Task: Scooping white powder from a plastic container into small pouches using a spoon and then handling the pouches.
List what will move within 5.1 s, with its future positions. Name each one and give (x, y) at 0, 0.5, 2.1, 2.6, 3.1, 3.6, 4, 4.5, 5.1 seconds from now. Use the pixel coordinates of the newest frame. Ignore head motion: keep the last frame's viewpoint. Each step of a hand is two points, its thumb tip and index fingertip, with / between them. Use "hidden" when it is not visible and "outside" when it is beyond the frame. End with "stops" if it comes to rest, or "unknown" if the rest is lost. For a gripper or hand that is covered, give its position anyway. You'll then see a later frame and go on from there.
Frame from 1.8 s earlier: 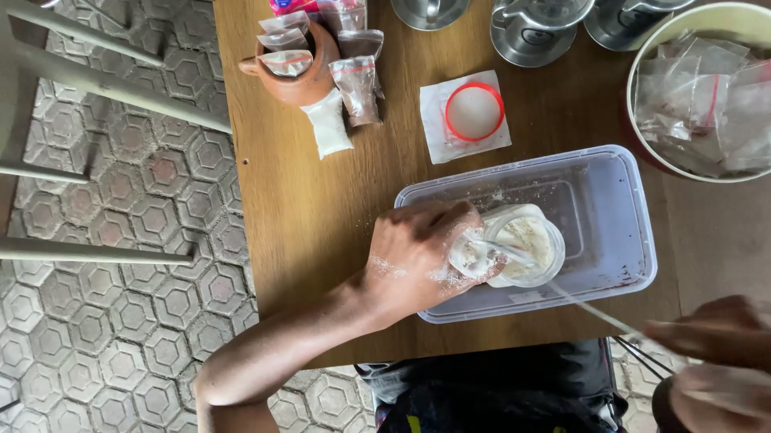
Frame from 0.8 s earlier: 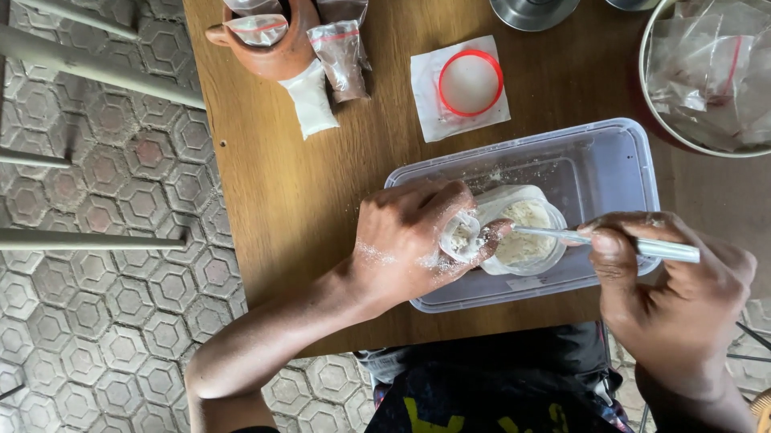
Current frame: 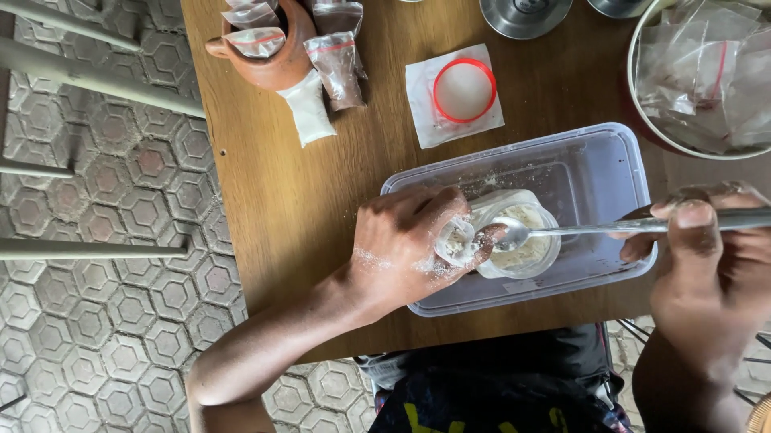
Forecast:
long metal spoon: (620, 226) (660, 216) (591, 323) (584, 309) (608, 282) (611, 300) (581, 312) (628, 286) (648, 290)
small open pouch of white powder: (455, 242) (451, 240) (482, 237) (483, 243) (485, 245) (478, 249) (478, 241) (466, 240) (449, 273)
left hand: (499, 227)/(447, 225) (497, 227)/(444, 224) (503, 267)/(495, 198) (495, 267)/(485, 208) (486, 256)/(483, 211) (473, 274)/(487, 199) (489, 268)/(483, 201) (486, 248)/(478, 203) (523, 258)/(466, 245)
right hand: (690, 210)/(673, 217) (754, 225)/(720, 235) (691, 418)/(696, 385) (688, 358)/(665, 338) (689, 320)/(652, 317) (681, 347)/(710, 343) (690, 364)/(669, 346) (733, 361)/(699, 330) (706, 309)/(697, 311)

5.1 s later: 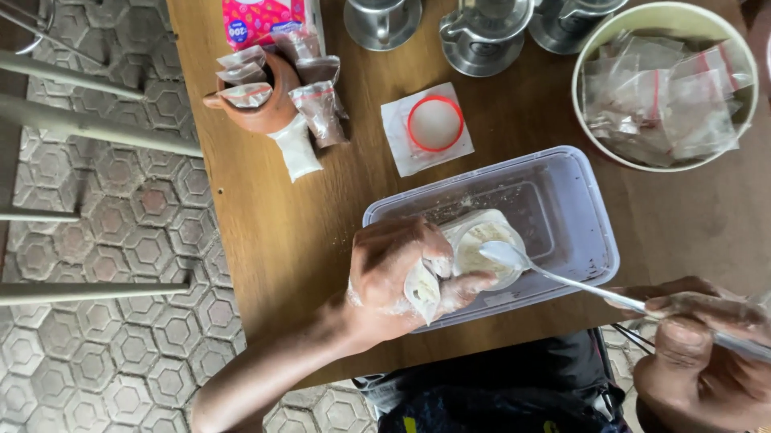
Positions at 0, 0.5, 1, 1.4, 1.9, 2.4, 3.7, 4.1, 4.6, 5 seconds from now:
long metal spoon: (608, 295) (585, 285) (569, 273) (558, 273) (549, 275) (552, 272) (579, 238) (535, 308) (540, 306) (539, 293)
small open pouch of white powder: (423, 290) (416, 257) (424, 261) (427, 262) (431, 262) (433, 262) (441, 254) (436, 255) (438, 254) (427, 253)
left hand: (488, 271)/(436, 263) (476, 249)/(435, 239) (486, 258)/(450, 236) (487, 261)/(454, 238) (489, 258)/(456, 241) (487, 255)/(457, 241) (464, 252)/(446, 224) (489, 260)/(456, 225) (482, 268)/(460, 227) (481, 262)/(451, 220)
right hand: (657, 308)/(653, 311) (624, 290)/(616, 289) (595, 274)/(582, 275) (583, 275)/(576, 276) (567, 272)/(559, 275) (572, 264)/(564, 269) (668, 263)/(630, 262) (571, 367)/(562, 338) (641, 407)/(611, 348) unknown

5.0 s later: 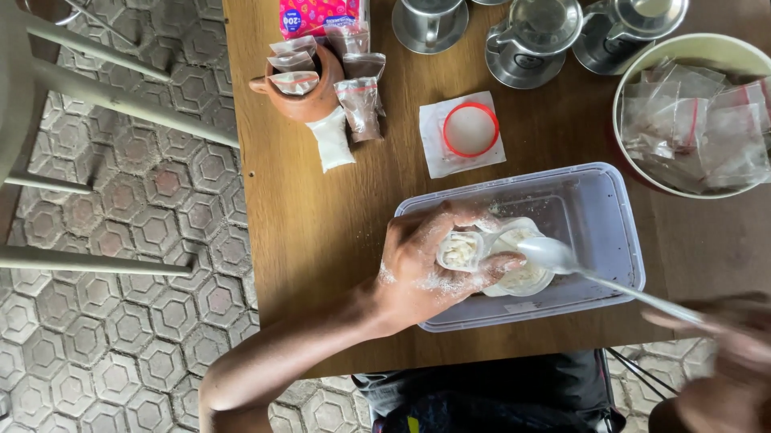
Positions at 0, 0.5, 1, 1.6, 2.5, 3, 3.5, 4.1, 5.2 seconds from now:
long metal spoon: (561, 305) (565, 284) (595, 270) (631, 255) (573, 328) (561, 334) (625, 299) (570, 279) (658, 238)
small open pouch of white powder: (460, 251) (461, 256) (463, 257) (459, 260) (475, 267) (474, 264) (463, 263) stops
left hand: (515, 266)/(488, 221) (517, 269)/(489, 230) (518, 268)/(489, 234) (519, 271)/(489, 233) (525, 279)/(501, 216) (524, 273)/(499, 216) (516, 266)/(491, 217) (522, 269)/(493, 217) (521, 271)/(493, 217)

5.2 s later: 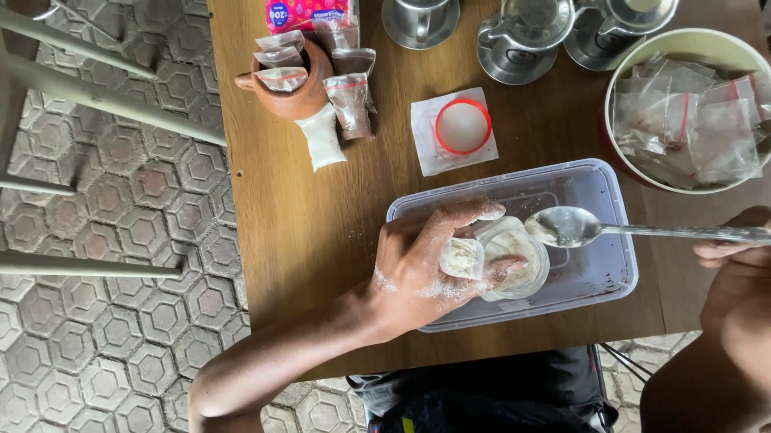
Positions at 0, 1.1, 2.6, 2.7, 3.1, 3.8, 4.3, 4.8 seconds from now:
long metal spoon: (651, 231) (624, 319) (562, 274) (566, 273) (614, 279) (612, 287) (591, 331) (603, 286)
left hand: (519, 265)/(491, 210) (521, 277)/(494, 214) (512, 275)/(483, 215) (511, 274)/(482, 214) (511, 270)/(483, 215) (506, 273)/(492, 210) (524, 272)/(492, 211) (519, 262)/(493, 208)
right hand: (761, 240)/(726, 236) (691, 403)/(707, 400) (578, 274)/(577, 285) (587, 271)/(580, 279) (691, 284)/(690, 279) (704, 318)/(670, 320) (671, 425)/(689, 403) (630, 303)/(615, 284)

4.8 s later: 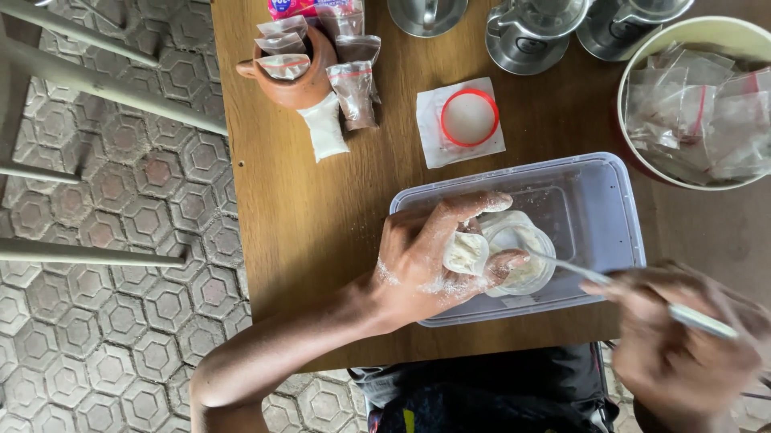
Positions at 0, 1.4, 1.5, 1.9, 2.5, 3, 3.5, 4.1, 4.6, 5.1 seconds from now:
long metal spoon: (608, 283) (648, 249) (634, 256) (558, 314) (608, 303) (578, 321) (646, 306) (568, 241) hidden hidden
small open pouch of white powder: (465, 253) (464, 252) (464, 251) (478, 249) (477, 251) (476, 253) (471, 248) (455, 228) (526, 257) (552, 259)
left hand: (523, 257)/(498, 201) (524, 259)/(495, 197) (518, 258)/(494, 194) (528, 257)/(503, 193) (515, 257)/(507, 195) (525, 257)/(504, 197) (531, 258)/(502, 194) (515, 242)/(483, 176) (555, 256)/(525, 196) (462, 257)/(456, 195)
right hand: (636, 301)/(621, 281) (738, 270)/(736, 287) (729, 264)/(723, 270) (632, 416)/(628, 387) (720, 369)/(666, 341) (652, 430)/(620, 366) (669, 414)/(717, 387) (584, 247)/(608, 190) (552, 290)/(561, 278) (632, 248)/(609, 271)

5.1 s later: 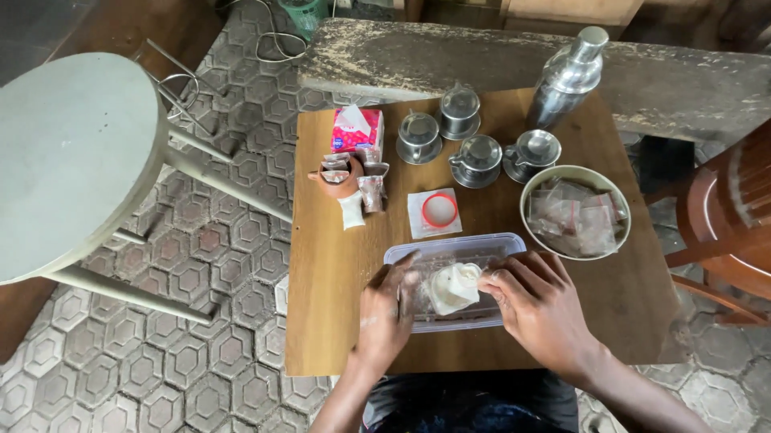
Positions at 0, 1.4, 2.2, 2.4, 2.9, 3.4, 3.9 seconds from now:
small open pouch of white powder: (461, 281) (451, 277) (444, 288) (442, 291) (408, 301) stops
left hand: (414, 278)/(416, 248) (428, 278)/(436, 270) (466, 315)/(450, 268) (458, 300)/(448, 278) (432, 289)/(419, 292) (437, 291)/(421, 292) (439, 288)/(420, 290)
right hand: (502, 278)/(489, 288) (475, 284)/(485, 287) (456, 297)/(462, 292) (449, 302)/(456, 296) (501, 317)/(504, 286) (505, 303)/(504, 312) (519, 286)/(510, 307)

